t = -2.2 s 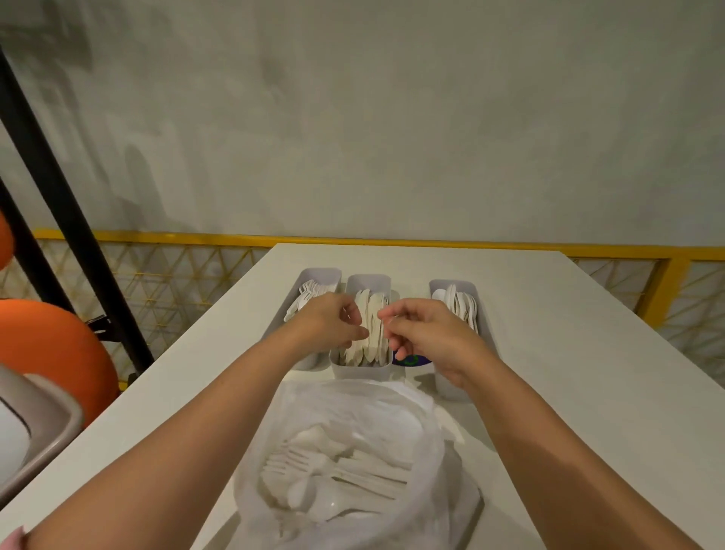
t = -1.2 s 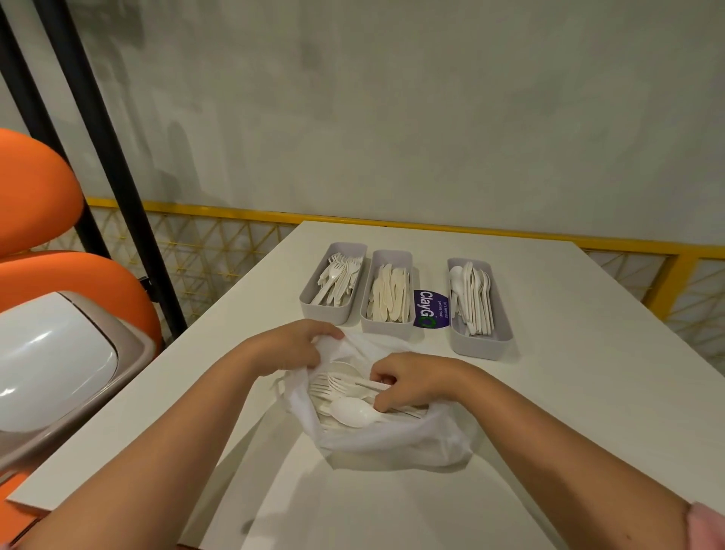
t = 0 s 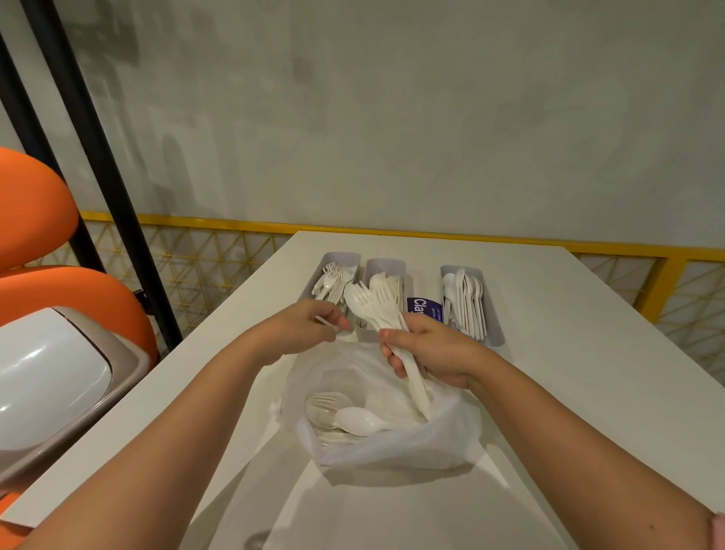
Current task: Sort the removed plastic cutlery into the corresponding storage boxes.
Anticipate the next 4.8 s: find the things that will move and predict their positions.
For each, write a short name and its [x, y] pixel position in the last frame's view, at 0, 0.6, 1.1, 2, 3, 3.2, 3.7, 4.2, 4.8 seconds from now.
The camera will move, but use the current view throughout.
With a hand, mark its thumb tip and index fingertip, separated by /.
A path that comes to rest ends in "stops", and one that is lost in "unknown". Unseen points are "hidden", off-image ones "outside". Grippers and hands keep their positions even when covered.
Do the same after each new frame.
bunch of white plastic cutlery: [397, 338] [413, 309] [441, 297] [511, 270] [505, 274] [504, 274] [508, 270] [505, 275] [489, 281]
white plastic spoon: hidden hidden [406, 275] [462, 293] [474, 281] [474, 281] [474, 281] hidden hidden
white plastic spoon: hidden hidden hidden hidden hidden [492, 299] [449, 275] [464, 297] [465, 305]
white plastic fork: hidden hidden hidden hidden hidden hidden hidden [512, 246] [489, 251]
left hand: [333, 332]/[351, 330] [390, 274]/[394, 287] [402, 258]/[405, 262] [453, 288]/[441, 282] [483, 318]/[496, 317] [473, 321]/[483, 319] [415, 267]/[425, 268] [453, 266]/[456, 267] [468, 236]/[479, 247]
right hand: [379, 333]/[376, 339] [392, 280]/[385, 292] [423, 270]/[412, 285] [499, 243]/[489, 259] [502, 247]/[491, 252] [503, 247]/[495, 250] [500, 249]/[494, 252] [495, 253]/[488, 255] [475, 259]/[465, 263]

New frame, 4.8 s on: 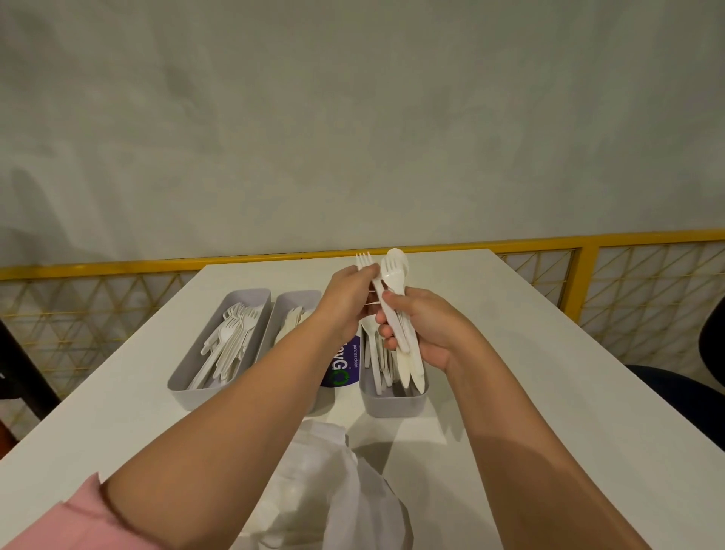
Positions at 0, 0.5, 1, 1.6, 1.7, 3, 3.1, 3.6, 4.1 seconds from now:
bunch of white plastic cutlery: [400, 318] [403, 322] [391, 324] [385, 336] [384, 337] [387, 328] [387, 326] [377, 320] [368, 318]
white plastic fork: [379, 295] [372, 303] [358, 313] [264, 321] [233, 337] [211, 352] stops
left hand: [373, 264]/[387, 274] [380, 259]/[384, 281] [350, 276]/[365, 290] [276, 303]/[280, 303] [244, 314]/[247, 313] [381, 308]/[369, 307] [394, 323]/[379, 314] [381, 307]/[373, 326] [378, 308]/[367, 324]
right hand: [379, 293]/[369, 300] [387, 296]/[380, 302] [367, 294]/[363, 306] [363, 312]/[360, 323] [362, 312]/[361, 323] [378, 298]/[364, 305] [382, 297]/[366, 300] [378, 305]/[362, 302] [371, 305]/[358, 307]

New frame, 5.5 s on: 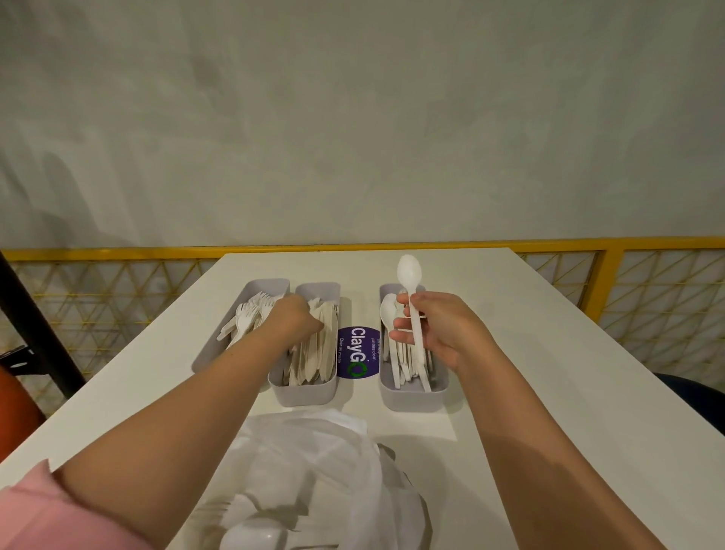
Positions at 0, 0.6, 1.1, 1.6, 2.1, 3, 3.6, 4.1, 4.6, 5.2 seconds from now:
translucent white plastic bag: [312, 485] [312, 485] [312, 485] [312, 485] [312, 485] [321, 497] [336, 492] stops
white plastic spoon: [415, 308] [429, 337] [420, 339] [423, 342] [423, 342] [423, 342] [423, 342] [423, 342] [423, 342] hidden
bunch of white plastic cutlery: hidden hidden [264, 539] [264, 539] [259, 545] [289, 477] [291, 415] [267, 351] [281, 325] [287, 326]
white plastic spoon: hidden hidden hidden hidden hidden hidden hidden [273, 337] [304, 284] [392, 336]
left hand: [320, 314]/[309, 311] [383, 350]/[380, 339] [374, 344]/[372, 338] [285, 440]/[299, 447] outside/[257, 483] [234, 525]/[255, 469] [293, 385]/[319, 384] [264, 313]/[284, 319] [286, 297]/[301, 298] [293, 302]/[301, 293]
right hand: [406, 299]/[395, 301] [435, 325]/[434, 318] [409, 316]/[410, 314] [297, 425]/[292, 420] outside/[249, 510] [284, 498]/[274, 467] [263, 426]/[257, 408] [302, 364]/[289, 371] [335, 306]/[331, 316] [401, 361]/[409, 346]

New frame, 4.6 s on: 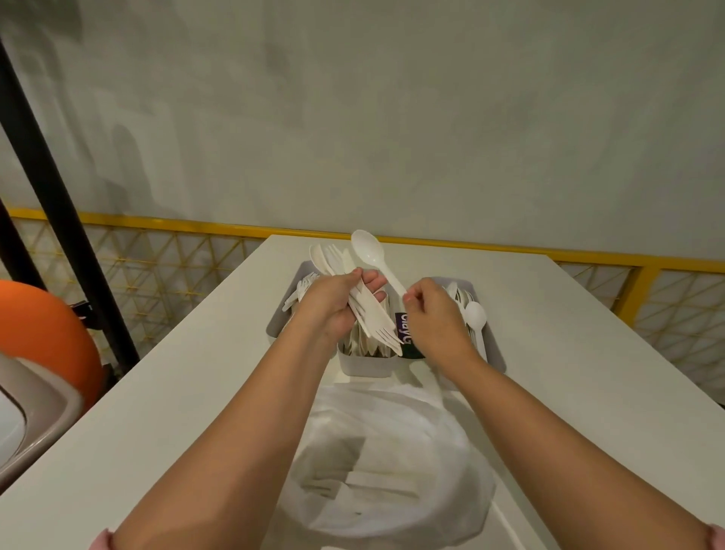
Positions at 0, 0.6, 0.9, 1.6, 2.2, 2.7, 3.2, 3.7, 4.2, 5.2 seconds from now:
bunch of white plastic cutlery: [357, 301] [359, 302] [356, 302] [340, 305] [312, 302] [299, 292] [284, 295] [315, 305] [326, 305] [270, 306]
white plastic spoon: [383, 265] [447, 324] hidden hidden hidden hidden hidden hidden hidden hidden
white plastic fork: hidden hidden hidden hidden [324, 320] [320, 315] [325, 305] [366, 285] [354, 309] [326, 282]
left hand: [363, 276]/[380, 277] [368, 281]/[375, 274] [364, 279]/[373, 271] [344, 282]/[352, 275] [322, 281]/[332, 276] [303, 271]/[310, 264] [289, 276]/[294, 270] [331, 288]/[341, 288] [349, 290]/[368, 296] [276, 281]/[292, 290]
right hand: [410, 288]/[406, 297] [456, 347]/[461, 335] [418, 303]/[416, 305] [347, 282]/[349, 294] [372, 287]/[375, 288] [343, 318]/[335, 319] [363, 325]/[362, 326] [375, 250]/[373, 248] [346, 272]/[355, 265] [327, 292]/[330, 286]

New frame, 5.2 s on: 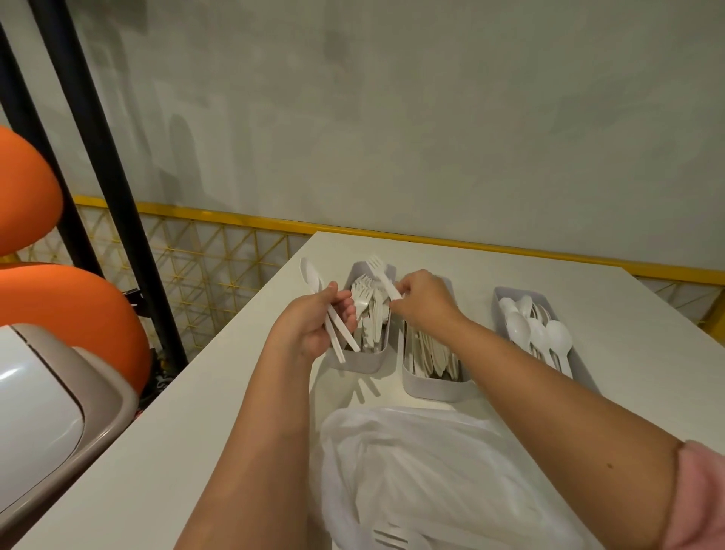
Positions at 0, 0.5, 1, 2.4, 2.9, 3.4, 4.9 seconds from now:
translucent white plastic bag: [442, 485] [442, 485] [442, 485] [442, 485] [442, 485] [442, 485] [444, 514]
bunch of white plastic cutlery: [330, 312] [331, 305] [339, 302] [463, 317] [546, 356] hidden hidden
white plastic fork: [390, 288] [370, 318] hidden hidden hidden hidden hidden
bunch of white plastic cutlery: [436, 538] [436, 538] [436, 538] [436, 538] [436, 538] [436, 538] [450, 485]
left hand: [337, 284]/[355, 296] [344, 286]/[367, 288] [346, 277]/[370, 284] [437, 276]/[455, 305] [451, 294]/[463, 307] [460, 328]/[469, 329] outside/[423, 460]
right hand: [391, 300]/[392, 293] [382, 312]/[375, 305] [354, 281]/[343, 286] [455, 320]/[455, 333] [540, 366]/[548, 362] [503, 360]/[506, 358] [474, 527]/[490, 536]

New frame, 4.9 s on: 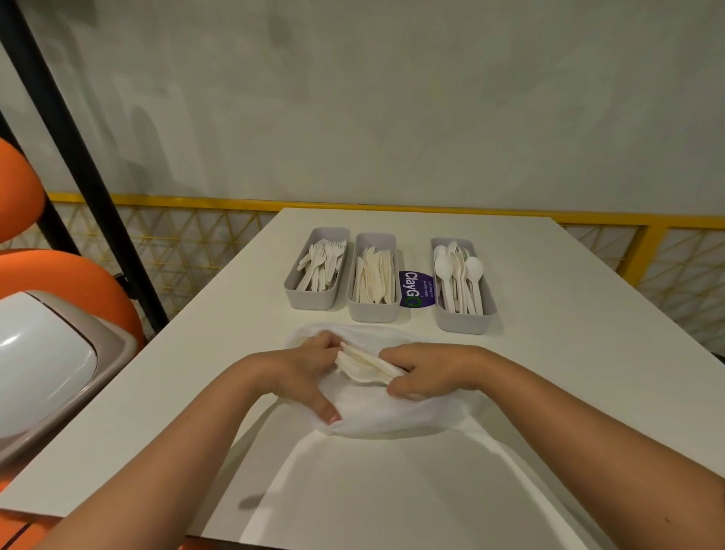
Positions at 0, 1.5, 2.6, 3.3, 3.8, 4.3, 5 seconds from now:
translucent white plastic bag: [379, 397] [386, 378] stops
bunch of white plastic cutlery: [374, 366] [405, 294] [403, 295] [399, 290] [427, 272] [394, 271] [416, 258]
white plastic knife: hidden hidden [352, 255] [335, 268] [320, 270] [360, 281] [377, 233]
white plastic knife: hidden hidden hidden [377, 257] [341, 255] [357, 268] [382, 236]
left hand: [343, 421]/[360, 359] [391, 258]/[398, 274] [390, 240]/[381, 241] [354, 227]/[351, 234] [303, 226]/[306, 220] [344, 221]/[353, 229] [401, 246]/[417, 249]
right hand: [387, 387]/[393, 386] [389, 271]/[375, 276] [386, 277]/[379, 285] [387, 281]/[379, 292] [396, 283]/[414, 293] [369, 279]/[369, 279] [381, 264]/[390, 255]

